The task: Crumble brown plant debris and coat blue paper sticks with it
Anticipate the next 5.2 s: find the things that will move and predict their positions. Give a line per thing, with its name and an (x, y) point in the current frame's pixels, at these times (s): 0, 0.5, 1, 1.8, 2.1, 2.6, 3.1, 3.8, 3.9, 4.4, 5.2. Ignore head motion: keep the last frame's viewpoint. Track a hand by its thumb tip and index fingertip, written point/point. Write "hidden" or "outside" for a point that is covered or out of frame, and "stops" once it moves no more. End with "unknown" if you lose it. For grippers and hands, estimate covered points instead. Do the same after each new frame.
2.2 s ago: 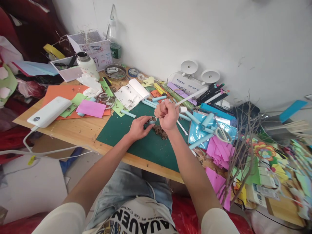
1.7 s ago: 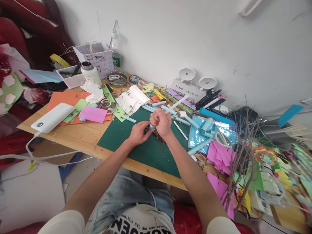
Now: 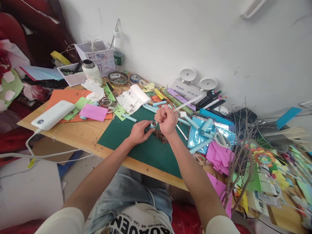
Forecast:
long translucent white stick: (184, 105) (180, 106) (178, 106) (172, 106) (177, 103) (173, 106) (176, 105) (174, 105) (175, 104) (182, 103) (183, 101)
right hand: (165, 103)/(166, 119) (164, 103)/(167, 119) (161, 105)/(164, 121) (158, 103)/(162, 119) (157, 104)/(161, 119) (159, 106)/(163, 121) (157, 104)/(162, 118) (156, 107)/(161, 121) (157, 106)/(162, 120) (159, 105)/(163, 120) (159, 104)/(162, 119)

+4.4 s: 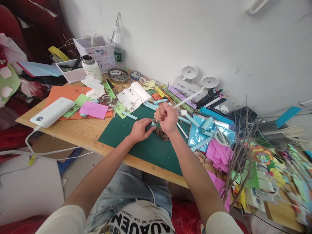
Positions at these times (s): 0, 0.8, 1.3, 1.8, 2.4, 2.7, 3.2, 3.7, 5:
long translucent white stick: (184, 101) (186, 99) (177, 101) (171, 100) (176, 104) (177, 102) (174, 103) (183, 105) (191, 108)
right hand: (161, 103)/(165, 118) (161, 101)/(164, 117) (160, 102)/(165, 116) (157, 101)/(162, 115) (160, 104)/(165, 118) (159, 104)/(163, 118) (160, 102)/(163, 117) (165, 102)/(167, 117) (159, 114)/(158, 119)

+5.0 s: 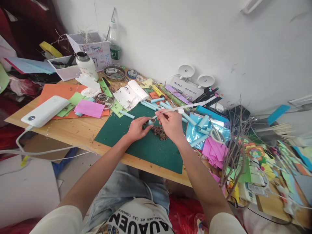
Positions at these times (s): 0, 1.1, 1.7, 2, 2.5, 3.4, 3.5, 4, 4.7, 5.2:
long translucent white stick: (187, 106) (174, 105) (178, 106) (177, 106) (185, 118) (171, 139) stops
light blue paper tube: (150, 122) (150, 122) (150, 122) (150, 122) (149, 120) (137, 124) (136, 122) (132, 121) (128, 124) (128, 124)
left hand: (152, 126)/(151, 120) (151, 126)/(152, 120) (152, 126)/(151, 121) (152, 126)/(151, 120) (151, 124)/(151, 119) (139, 126)/(139, 119) (138, 125)/(138, 117) (134, 123)/(133, 115) (156, 117)/(153, 115) (150, 113)/(146, 114)
right hand: (156, 112)/(155, 117) (154, 112)/(153, 117) (155, 114)/(154, 119) (157, 114)/(156, 118) (174, 128)/(177, 137) (185, 137)/(182, 135) (190, 136)/(186, 134) (182, 119)/(179, 116) (159, 132)/(160, 123) (170, 132)/(170, 124)

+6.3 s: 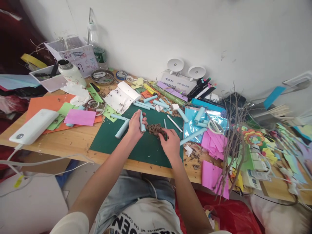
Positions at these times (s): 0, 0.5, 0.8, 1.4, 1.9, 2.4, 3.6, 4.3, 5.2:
long translucent white stick: (166, 131) (167, 133) (172, 139) (147, 139) (157, 139) (168, 143) (157, 164) (154, 165) (156, 173)
light blue paper tube: (142, 122) (148, 117) (148, 117) (131, 114) (142, 119) (146, 120) (147, 130) (149, 132) (152, 135)
pile of crumbled brown debris: (155, 130) (155, 130) (155, 130) (155, 130) (163, 131) (172, 132) stops
left hand: (140, 110)/(141, 112) (144, 108)/(148, 109) (144, 109)/(147, 109) (130, 102)/(133, 103) (143, 107)/(143, 107) (146, 110)/(147, 111) (142, 119)/(149, 122) (145, 119)/(151, 125) (153, 125)/(154, 132)
right hand: (162, 133)/(162, 129) (170, 138)/(170, 136) (173, 144)/(173, 144) (151, 143)/(151, 146) (159, 140)/(160, 143) (168, 143)/(167, 147) (154, 151)/(148, 157) (152, 150)/(148, 156) (153, 148)/(153, 157)

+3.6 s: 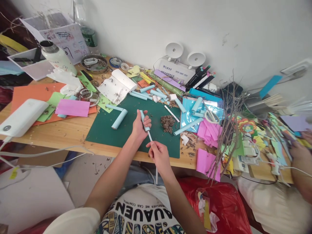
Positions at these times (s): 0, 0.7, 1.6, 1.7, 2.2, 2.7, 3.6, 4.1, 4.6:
long translucent white stick: (154, 153) (152, 154) (153, 161) (156, 160) (153, 154) (154, 162) (151, 153) (150, 153) (151, 150)
light blue paper tube: (145, 121) (146, 122) (149, 125) (146, 125) (148, 128) (146, 129) stops
compacted brown debris cylinder: hidden hidden (148, 113) (145, 113) (145, 117) (143, 117) stops
left hand: (139, 110)/(146, 112) (142, 110)/(148, 116) (150, 116)/(152, 123) (147, 116)/(150, 123) (148, 120)/(152, 127) (145, 120)/(149, 127) (145, 121)/(150, 128) (144, 122)/(149, 129) (143, 122)/(148, 125)
right hand: (151, 141)/(146, 147) (149, 140)/(145, 146) (151, 138)/(150, 147) (151, 141)/(150, 147) (153, 146)/(151, 157) (150, 151)/(150, 158) (151, 152)/(149, 162) (150, 153)/(148, 162) (151, 151)/(150, 160)

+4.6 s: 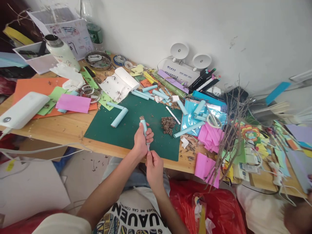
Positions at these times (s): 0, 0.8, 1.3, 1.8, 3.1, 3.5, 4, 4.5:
long translucent white stick: (149, 151) (149, 150) (153, 166) (149, 154) (147, 166) (150, 157) (150, 167) (150, 153)
light blue paper tube: (145, 130) (146, 132) (145, 132) (146, 133) (146, 133) (147, 134) (145, 133) (147, 136)
left hand: (143, 122)/(148, 126) (147, 123)/(150, 129) (144, 123)/(148, 129) (147, 123)/(150, 129) (147, 124)/(149, 129) (148, 127)/(150, 131) stops
right hand: (149, 152)/(148, 162) (150, 149)/(147, 157) (151, 153)/(147, 158) (149, 152)/(147, 164) (149, 154)/(146, 162) (151, 149)/(149, 161) (150, 159)/(147, 165) (151, 149)/(150, 160)

